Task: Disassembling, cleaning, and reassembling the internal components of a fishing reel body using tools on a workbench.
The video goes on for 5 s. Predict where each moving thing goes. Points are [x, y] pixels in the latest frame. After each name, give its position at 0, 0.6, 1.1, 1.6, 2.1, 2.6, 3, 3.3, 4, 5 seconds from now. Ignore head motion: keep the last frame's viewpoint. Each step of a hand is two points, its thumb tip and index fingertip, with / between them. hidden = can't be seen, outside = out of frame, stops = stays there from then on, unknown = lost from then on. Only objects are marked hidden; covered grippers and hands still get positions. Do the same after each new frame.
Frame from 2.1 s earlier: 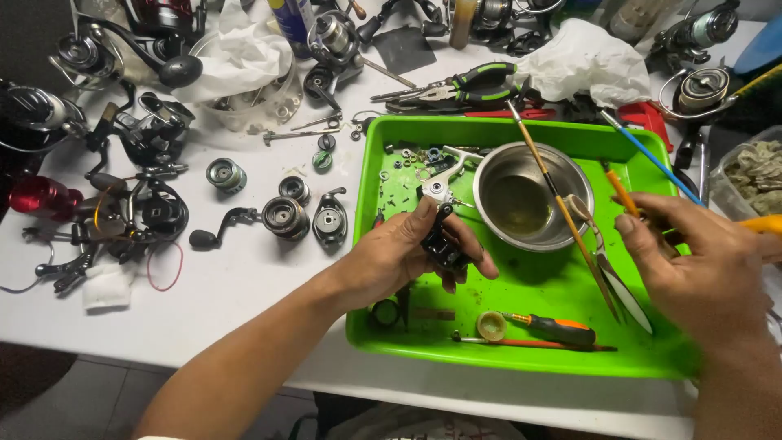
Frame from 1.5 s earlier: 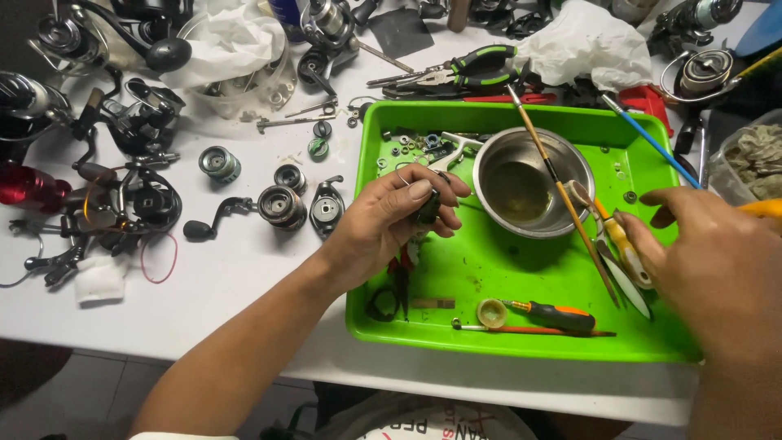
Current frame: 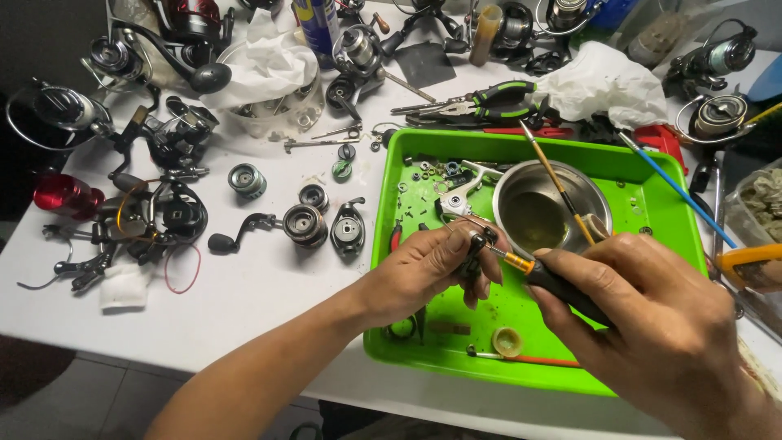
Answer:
black reel rotor with wire bail: [474, 252] [458, 227] [459, 227] [460, 230] [461, 232] [459, 232] [456, 217] [455, 229] [479, 250] [490, 256]
short black and orange screwdriver: [547, 280] [543, 287] [545, 282] [542, 287] [543, 286] [544, 290] [549, 278] [523, 305] [528, 334] [528, 334]
left hand: [464, 237]/[507, 247] [469, 251]/[480, 273] [468, 254]/[471, 279] [475, 262]/[470, 282] [481, 269]/[471, 281] [479, 269]/[474, 278] [472, 248]/[481, 257] [480, 264]/[482, 243] [491, 295]/[497, 237] [495, 287]/[493, 209]
right hand: [539, 285]/[546, 255] [524, 295]/[535, 274] [526, 294]/[527, 265] [523, 301]/[522, 274] [527, 295]/[514, 284] [522, 300]/[517, 278] [528, 289]/[522, 275] [517, 317]/[537, 305] [518, 284]/[510, 271] [512, 302]/[531, 284]

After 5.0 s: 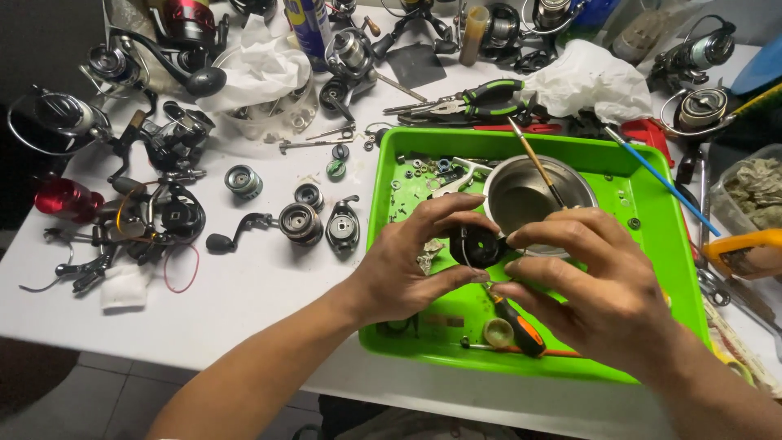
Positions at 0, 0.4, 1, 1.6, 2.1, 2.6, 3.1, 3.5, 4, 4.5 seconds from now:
yellow screwdriver with orange shaft: [613, 243] [613, 243] [613, 243] [613, 243] [613, 243] [613, 243] [613, 243] [626, 251] [603, 232] [576, 250]
left hand: [483, 277]/[478, 199] [481, 287]/[474, 181] [481, 270]/[462, 172] [482, 273]/[466, 168] [477, 268]/[460, 173] [477, 283]/[466, 184] [483, 270]/[472, 205] [489, 279]/[487, 214] [484, 286]/[482, 240] [482, 275]/[474, 219]
right hand: [498, 289]/[516, 272] [530, 235]/[522, 228] [500, 272]/[507, 233] [582, 250]/[544, 210] [522, 269]/[527, 227] [555, 236]/[525, 227] [624, 226]/[645, 222] [624, 256]/[650, 273] [564, 252]/[549, 217] [529, 253]/[515, 246]

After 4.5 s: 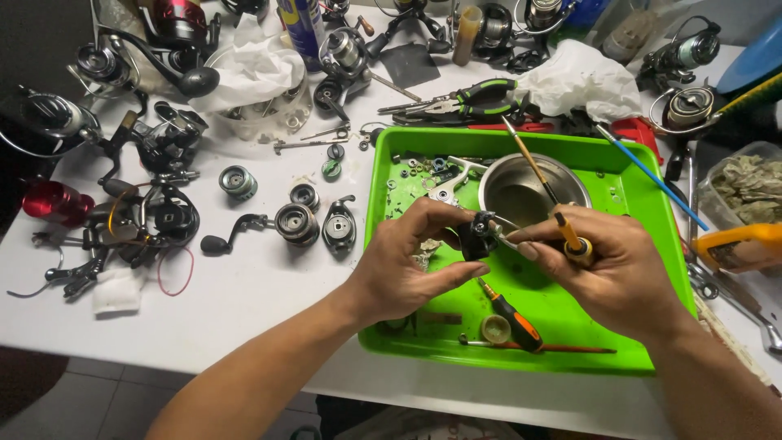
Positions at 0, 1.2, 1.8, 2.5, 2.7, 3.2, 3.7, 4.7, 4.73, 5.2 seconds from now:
black reel rotor with wire bail: [479, 237] [419, 182] [421, 181] [419, 184] [419, 185] [418, 184] [417, 183] [461, 220] [463, 220] [474, 230]
yellow screwdriver with orange shaft: [575, 246] [530, 245] [538, 248] [532, 254] [529, 253] [526, 246] [526, 240] [539, 238] [545, 233] [564, 211]
left hand: [479, 273]/[471, 218] [402, 191]/[405, 162] [406, 199]/[410, 164] [409, 208]/[403, 172] [410, 206]/[403, 173] [410, 203]/[400, 173] [410, 201]/[399, 177] [470, 251]/[455, 208] [469, 253]/[457, 208] [467, 258]/[462, 212]
right hand: [524, 250]/[511, 244] [534, 273]/[524, 238] [549, 270]/[524, 243] [536, 273]/[518, 247] [533, 273]/[518, 244] [527, 269]/[518, 235] [550, 247]/[514, 231] [497, 267]/[525, 222] [503, 260]/[527, 220] [553, 219]/[521, 213]

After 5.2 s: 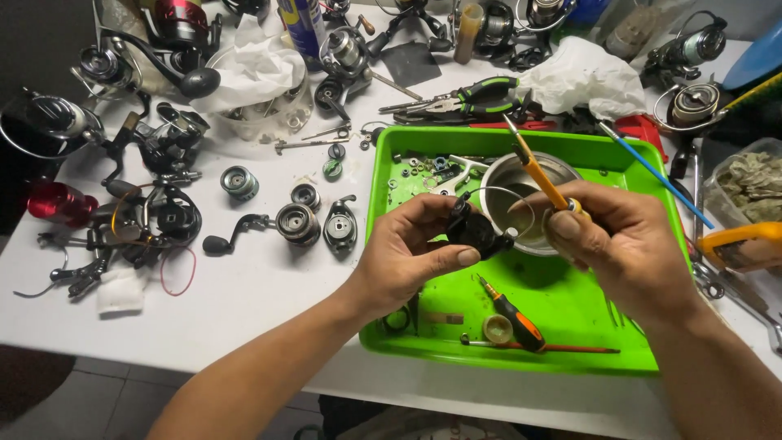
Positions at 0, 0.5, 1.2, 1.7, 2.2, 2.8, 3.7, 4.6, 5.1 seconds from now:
black reel rotor with wire bail: [477, 230] [463, 214] [425, 177] [425, 176] [421, 179] [418, 179] [474, 223] [443, 208] [453, 219]
yellow screwdriver with orange shaft: [567, 210] [568, 212] [551, 229] [549, 228] [536, 244] [538, 234] [573, 217] [557, 237] [556, 239]
left hand: [470, 257]/[464, 211] [456, 237]/[450, 198] [406, 194]/[400, 153] [408, 193]/[397, 158] [414, 206]/[397, 149] [412, 201]/[394, 143] [470, 257]/[461, 209] [442, 219]/[447, 194] [447, 228]/[457, 208]
right hand: [556, 218]/[524, 212] [560, 226]/[553, 193] [547, 237]/[554, 218] [571, 231]/[542, 223] [539, 255]/[528, 250] [536, 257]/[531, 234] [550, 232]/[534, 223] [563, 252]/[552, 221] [569, 247]/[552, 228]

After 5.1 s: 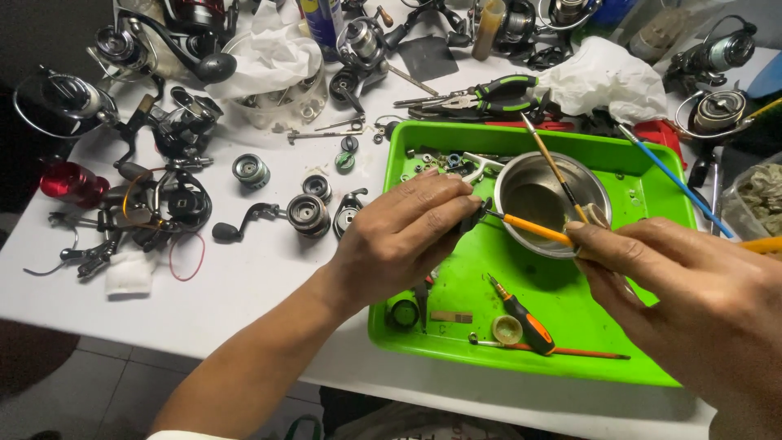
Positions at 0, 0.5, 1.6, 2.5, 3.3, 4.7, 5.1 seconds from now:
black reel rotor with wire bail: [469, 216] [472, 223] [481, 218] [486, 223] [492, 231] [464, 203] [467, 205]
yellow screwdriver with orange shaft: [574, 242] [572, 246] [582, 193] [577, 207] [577, 200] [557, 245] [552, 243]
left hand: [463, 225]/[475, 206] [464, 231]/[480, 206] [471, 237]/[466, 205] [477, 251]/[475, 206] [483, 261]/[483, 216] [437, 201]/[457, 190] [444, 203]/[462, 195]
right hand: [587, 251]/[571, 230] [627, 267]/[564, 237] [551, 214]/[540, 193] [538, 226]/[547, 194] [544, 218]/[543, 201] [580, 241]/[548, 234] [555, 268]/[568, 248]

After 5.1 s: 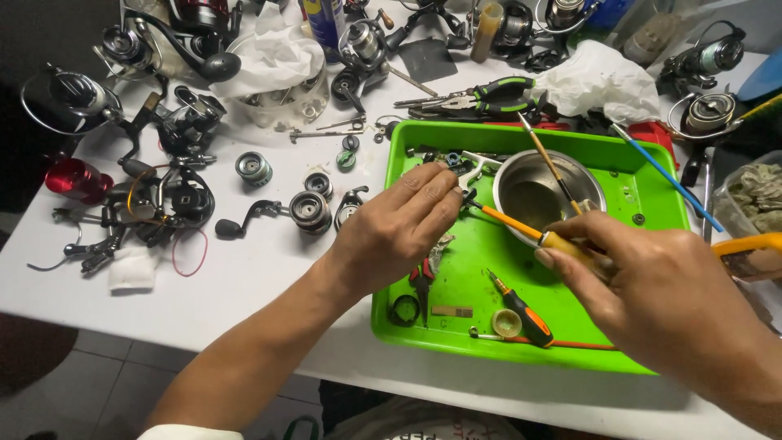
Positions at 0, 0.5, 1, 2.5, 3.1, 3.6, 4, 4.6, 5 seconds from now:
black reel rotor with wire bail: [464, 202] [472, 200] [474, 196] [476, 199] [476, 210] [472, 197] [477, 212] [470, 206] [491, 227]
yellow screwdriver with orange shaft: [546, 240] [539, 201] [560, 192] [559, 197] [566, 195] [523, 237] [565, 198] [517, 254] [569, 201]
left hand: [442, 200]/[460, 192] [472, 227]/[462, 182] [464, 215]/[440, 163] [465, 213]/[441, 167] [477, 231]/[453, 172] [468, 224]/[440, 170] [474, 232]/[452, 175] [480, 227]/[459, 176] [482, 243]/[470, 188]
right hand: [549, 264]/[561, 244] [486, 243]/[526, 185] [526, 218]/[516, 193] [525, 212]/[511, 206] [517, 196]/[521, 201] [496, 227]/[495, 228] [512, 213]/[522, 219] [495, 241]/[493, 237] [525, 198]/[536, 202]

